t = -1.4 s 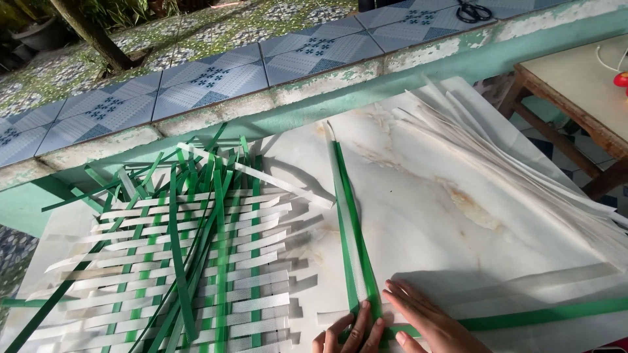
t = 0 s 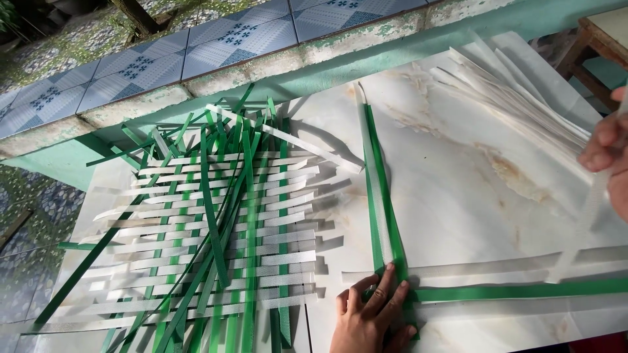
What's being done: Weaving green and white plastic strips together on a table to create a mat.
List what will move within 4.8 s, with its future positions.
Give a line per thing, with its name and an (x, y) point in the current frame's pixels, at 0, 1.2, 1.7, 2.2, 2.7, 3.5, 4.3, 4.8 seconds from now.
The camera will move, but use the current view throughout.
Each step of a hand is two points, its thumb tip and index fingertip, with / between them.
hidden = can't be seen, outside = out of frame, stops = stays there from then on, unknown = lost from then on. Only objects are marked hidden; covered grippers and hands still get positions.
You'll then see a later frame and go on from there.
translucent white plastic strip: (601, 181) (443, 149) (419, 190) (425, 186) (432, 194) (410, 208) (411, 197) (411, 196)
right hand: (596, 130)/(585, 109) (444, 187)/(443, 167) (440, 246)/(433, 190) (436, 238)/(435, 190) (433, 262)/(450, 258) (427, 340)/(406, 238) (435, 279)/(417, 223) (432, 276)/(413, 223)

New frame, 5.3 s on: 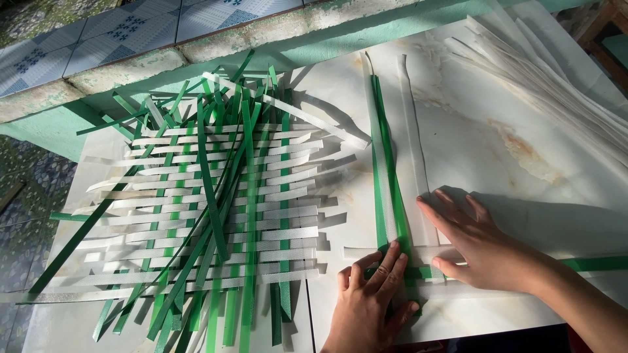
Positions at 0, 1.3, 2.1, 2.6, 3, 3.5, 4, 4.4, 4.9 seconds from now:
translucent white plastic strip: (419, 175) (418, 177) (410, 186) (405, 188) stops
left hand: (415, 303)/(404, 256) (416, 304)/(399, 248) (416, 305)/(398, 248) (425, 318)/(394, 247) (423, 312)/(392, 244) (429, 326)/(390, 242) (426, 328)/(384, 242) (425, 327)/(384, 242) (425, 319)/(388, 241)
right hand: (436, 260)/(419, 203) (444, 242)/(418, 209) (429, 273)/(416, 210) (430, 276)/(410, 212) (431, 275)/(408, 212) (436, 244)/(420, 203) (437, 261)/(425, 248) (436, 263)/(425, 250) (434, 293)/(431, 283)

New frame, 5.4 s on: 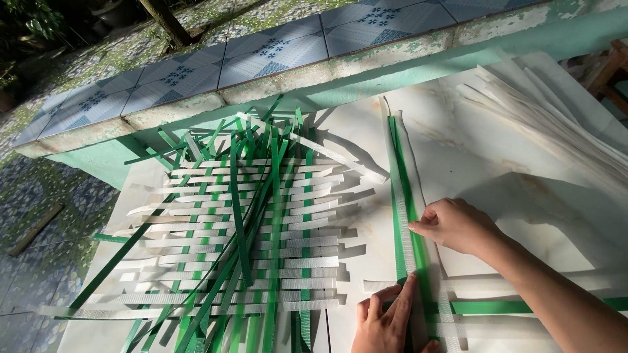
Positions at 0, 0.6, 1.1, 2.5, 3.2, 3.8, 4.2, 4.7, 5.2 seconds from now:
translucent white plastic strip: (420, 221) (420, 221) (420, 221) (420, 221) (432, 218) stops
bright green plastic strip: (413, 224) (414, 223) (413, 225) (425, 213) (420, 214) (420, 212) (422, 212) (420, 213) (418, 223)
translucent white plastic strip: (505, 329) (505, 329) (505, 329) (505, 329) (505, 329) (507, 340) (515, 342) outside outside
left hand: (442, 340)/(409, 274) (435, 336)/(407, 274) (428, 330)/(408, 276) (431, 337)/(409, 275) (430, 339)/(409, 274) (431, 335)/(410, 272) (430, 336)/(410, 272) (428, 340)/(408, 273) (427, 346)/(409, 274)
right hand: (410, 227)/(432, 235) (411, 240)/(434, 243) (414, 238)/(436, 245) (424, 223)/(432, 215) (418, 234)/(430, 221) (436, 309)/(417, 267) (435, 302)/(436, 307) (439, 284)/(439, 280) (439, 298)/(445, 297)

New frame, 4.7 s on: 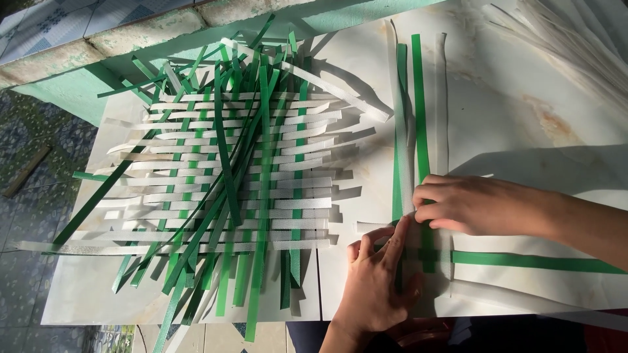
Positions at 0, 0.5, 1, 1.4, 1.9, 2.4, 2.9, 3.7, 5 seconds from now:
translucent white plastic strip: (442, 157) (442, 157) (444, 162) (442, 163) (444, 167) (443, 174) (444, 177) (450, 178) (457, 175)
bright green plastic strip: (423, 154) (419, 165) (420, 168) (423, 169) (425, 177) (422, 187) stops
long green plastic strip: (510, 260) (510, 260) (563, 263) (615, 265) (504, 267) (425, 268) (427, 271) (436, 274) (497, 292)
translucent white plastic strip: (491, 241) hidden hidden hidden (495, 240) (493, 250) (496, 251) (502, 253) (444, 244)
translucent white plastic strip: (520, 299) (517, 325) (509, 346) (507, 344) (509, 347) outside outside outside (549, 342)
left hand: (418, 283)/(404, 216) (416, 289)/(405, 217) (418, 297)/(407, 219) (417, 299)/(407, 220) (419, 300)/(407, 221) (415, 304)/(409, 222) (416, 303)/(408, 222) (429, 333)/(410, 225) (428, 297)/(410, 226)
right hand: (435, 228)/(436, 225) (433, 242)/(440, 242) (431, 292)/(429, 273) (445, 305)/(438, 283) (458, 319)/(446, 294) (461, 323)/(449, 302) (466, 321)/(457, 308) (469, 320)/(456, 308) (467, 300)/(448, 267)

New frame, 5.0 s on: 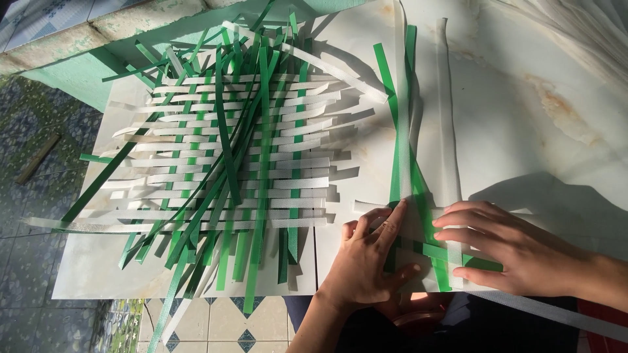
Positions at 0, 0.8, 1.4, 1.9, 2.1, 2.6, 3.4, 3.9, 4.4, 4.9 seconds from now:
translucent white plastic strip: (448, 149) (446, 147) (440, 154) (434, 148) (436, 149) (419, 136) (412, 140) (407, 134) (411, 132) (413, 131)
bright green plastic strip: (413, 167) (413, 166) (411, 161) (411, 161) (411, 161) (406, 148) stops
white plastic strip: (403, 140) (403, 140) (403, 140) (403, 140) (403, 140) (391, 131) stops
long green plastic strip: (486, 265) (487, 260) (489, 261) (486, 247) (497, 247) (550, 210) (539, 206) (534, 200) stops
translucent white plastic strip: (432, 215) (438, 218) (430, 217) (433, 214) (445, 213) (434, 206) (433, 204) (428, 204) (456, 206) (446, 205)
translucent white plastic strip: (530, 306) (537, 306) (531, 304) (497, 272) (485, 261) (479, 251) (469, 237) (472, 235) (471, 238) (471, 241)
left hand: (418, 270)/(402, 201) (422, 270)/(403, 201) (427, 272)/(402, 199) (423, 256)/(401, 197) (425, 253)/(401, 195) (423, 244)/(397, 193) (423, 250)/(412, 202) (413, 244)/(414, 202) (416, 253)/(414, 200) (416, 252)/(414, 201)
right hand: (456, 273)/(438, 241) (462, 266)/(442, 231) (469, 273)/(438, 230) (459, 260)/(448, 207) (472, 273)/(459, 208) (463, 248)/(453, 223) (456, 255)/(446, 212) (456, 255)/(442, 202) (456, 251)/(449, 172) (455, 263)/(436, 184)

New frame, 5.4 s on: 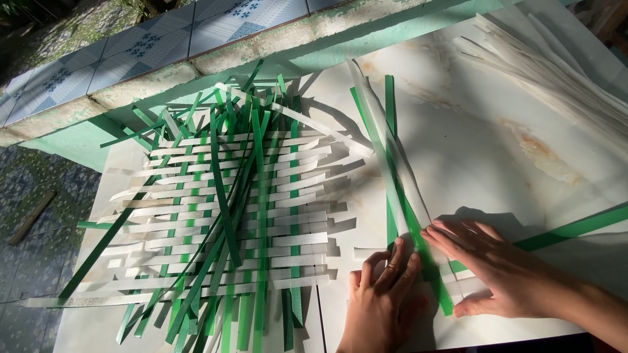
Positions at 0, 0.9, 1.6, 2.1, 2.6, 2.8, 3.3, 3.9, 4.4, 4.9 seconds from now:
translucent white plastic strip: (407, 179) (415, 185) (416, 186) (427, 180) (427, 180) (426, 180) (421, 185) (418, 184) (426, 197) (425, 203)
bright green plastic strip: (401, 200) (405, 196) (406, 196) (419, 190) (417, 190) (416, 190) (416, 190) (412, 191) (419, 204) (419, 204)
translucent white plastic strip: (437, 254) (366, 253) (456, 242) (524, 234) (523, 230) (514, 231) stops
translucent white plastic strip: (471, 286) hidden (558, 267) stops
left hand: (423, 297)/(417, 255) (442, 306)/(403, 250) (387, 307)/(391, 246) (421, 314)/(392, 238) (412, 302)/(380, 236) (407, 299)/(384, 247) (405, 299)/(396, 265) (341, 329)/(348, 310) (350, 318)/(321, 289) (371, 301)/(339, 273)
right hand: (453, 313)/(430, 231) (431, 312)/(417, 259) (431, 303)/(418, 254) (430, 304)/(422, 254) (433, 303)/(421, 254) (434, 302)/(421, 256) (433, 300)/(418, 256) (434, 298)/(414, 253) (433, 298)/(417, 258) (432, 285)/(418, 255)

